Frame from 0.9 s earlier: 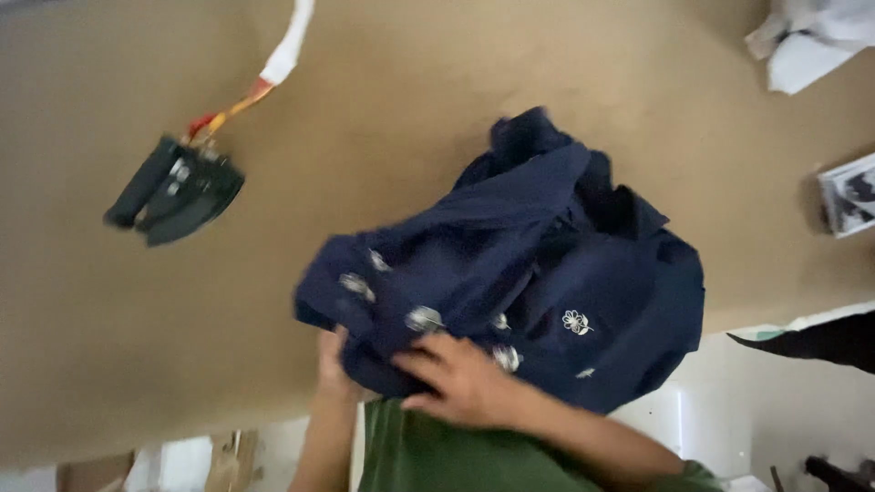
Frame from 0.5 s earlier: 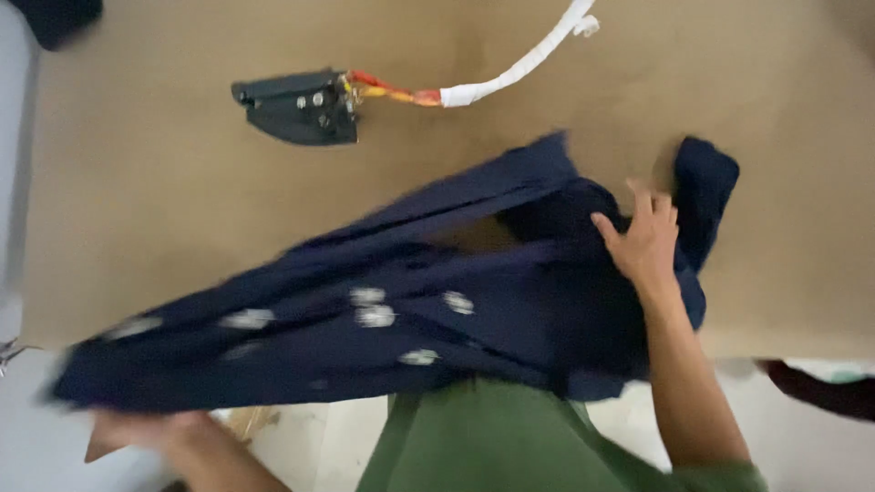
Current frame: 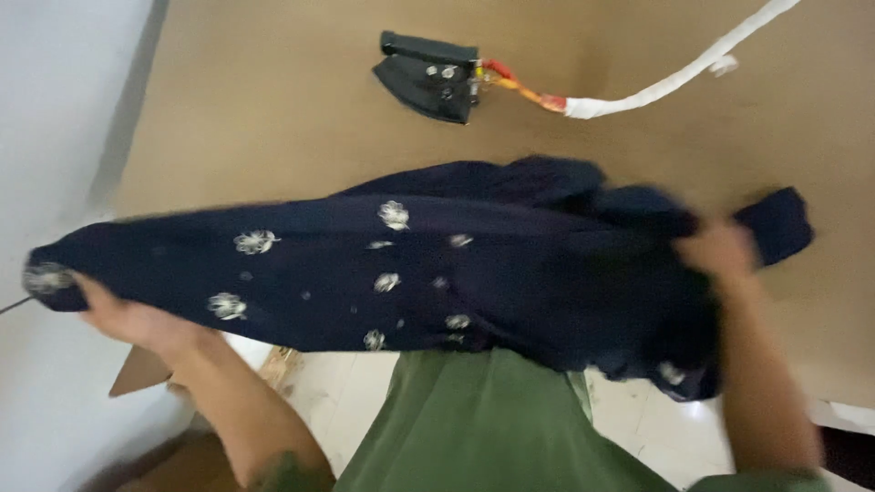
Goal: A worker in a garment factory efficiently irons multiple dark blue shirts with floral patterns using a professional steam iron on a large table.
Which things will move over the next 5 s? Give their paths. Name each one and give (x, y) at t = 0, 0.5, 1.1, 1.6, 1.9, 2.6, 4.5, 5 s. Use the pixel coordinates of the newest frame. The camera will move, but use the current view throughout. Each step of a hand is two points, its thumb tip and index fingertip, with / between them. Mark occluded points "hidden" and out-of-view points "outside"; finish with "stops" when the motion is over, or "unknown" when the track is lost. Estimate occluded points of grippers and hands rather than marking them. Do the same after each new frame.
dark blue shirt with white flowers: (383, 267) (429, 243) (429, 246) (468, 297) (531, 354) (480, 369) (319, 249) (345, 254)
left hand: (90, 274)/(72, 263) (442, 294)/(442, 267) (522, 357)/(502, 318) (551, 441)/(533, 400) outside (376, 468)/(406, 454) (238, 157)/(207, 165) (260, 174)/(227, 178)
right hand: (683, 246)/(688, 228) (586, 232)/(594, 192) (499, 266)/(488, 256) (565, 375)/(558, 363) (672, 449)/(678, 466) (519, 434)/(525, 445) (609, 287)/(609, 299) (609, 325)/(606, 313)

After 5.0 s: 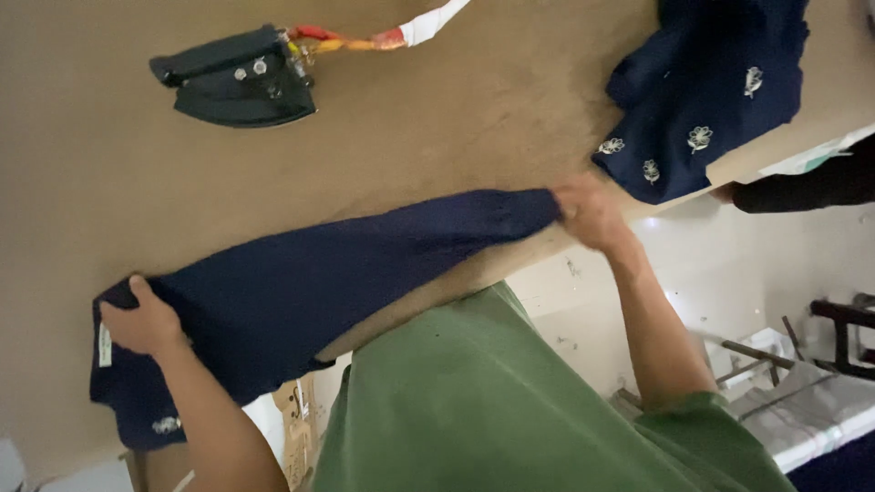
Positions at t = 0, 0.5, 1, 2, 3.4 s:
dark blue shirt with white flowers: (273, 301) (271, 308) (273, 298) (282, 277) (561, 226)
left hand: (130, 279)/(97, 304) (124, 287)/(98, 295) (115, 281)/(99, 295) (212, 237)/(178, 231) (540, 302)/(505, 195)
right hand: (550, 208)/(541, 200) (531, 196)/(555, 214) (527, 168)/(520, 168) (533, 100)/(545, 126) (516, 177)/(520, 163)

